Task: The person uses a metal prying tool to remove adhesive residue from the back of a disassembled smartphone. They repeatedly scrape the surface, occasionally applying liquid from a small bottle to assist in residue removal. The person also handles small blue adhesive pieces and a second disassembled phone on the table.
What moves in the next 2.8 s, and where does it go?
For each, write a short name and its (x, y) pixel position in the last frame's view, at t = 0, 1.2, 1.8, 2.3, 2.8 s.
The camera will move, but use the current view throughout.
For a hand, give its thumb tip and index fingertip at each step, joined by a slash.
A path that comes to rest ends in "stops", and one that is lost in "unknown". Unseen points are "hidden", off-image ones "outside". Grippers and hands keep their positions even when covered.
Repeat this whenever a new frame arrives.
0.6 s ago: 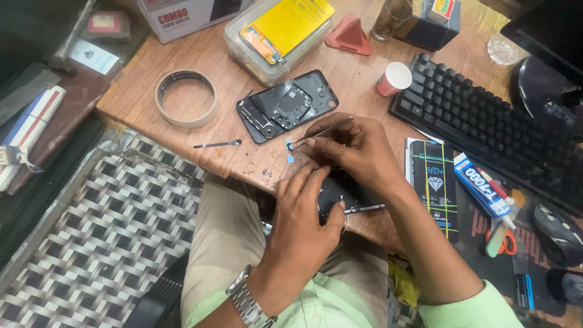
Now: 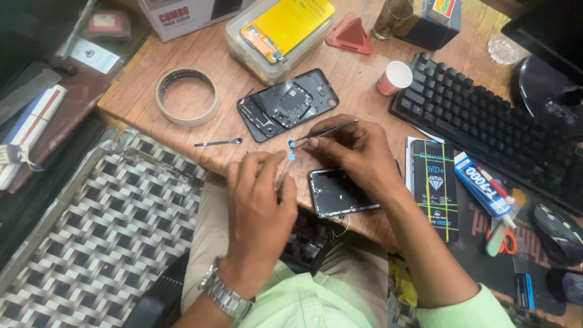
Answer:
metal tweezers: (326, 130) (326, 132) (329, 140) (331, 141) (326, 128)
left hand: (292, 178)/(285, 153) (295, 165)/(286, 134) (295, 166)/(287, 135) (294, 170)/(288, 134) (291, 171)/(292, 139)
right hand: (317, 141)/(315, 134) (319, 143)/(316, 136) (321, 149)/(319, 143) (320, 150)/(321, 145) (316, 139)/(319, 135)

